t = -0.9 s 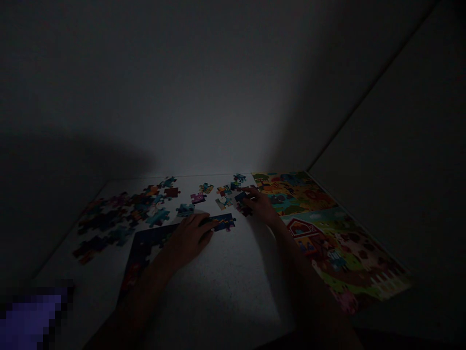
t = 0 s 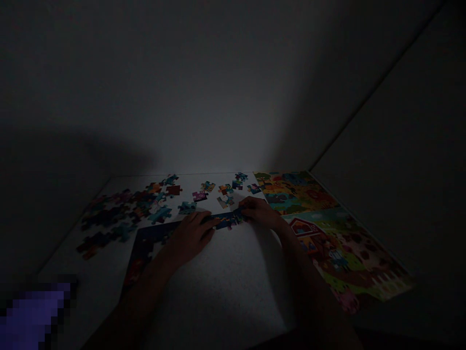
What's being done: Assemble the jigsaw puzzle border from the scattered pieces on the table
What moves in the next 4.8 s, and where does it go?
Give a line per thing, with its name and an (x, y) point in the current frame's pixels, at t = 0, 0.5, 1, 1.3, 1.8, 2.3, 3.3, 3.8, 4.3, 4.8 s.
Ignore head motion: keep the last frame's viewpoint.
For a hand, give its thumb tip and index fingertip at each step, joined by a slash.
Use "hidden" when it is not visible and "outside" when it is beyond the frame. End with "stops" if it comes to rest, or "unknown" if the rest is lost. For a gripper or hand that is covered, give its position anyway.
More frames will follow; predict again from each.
right hand: (242, 212)/(239, 208) (242, 212)/(239, 207) (242, 214)/(238, 209) (242, 214)/(238, 210) (241, 214)/(238, 209) (240, 214)/(237, 208) (239, 223)/(234, 212) (238, 215)/(233, 209) unknown

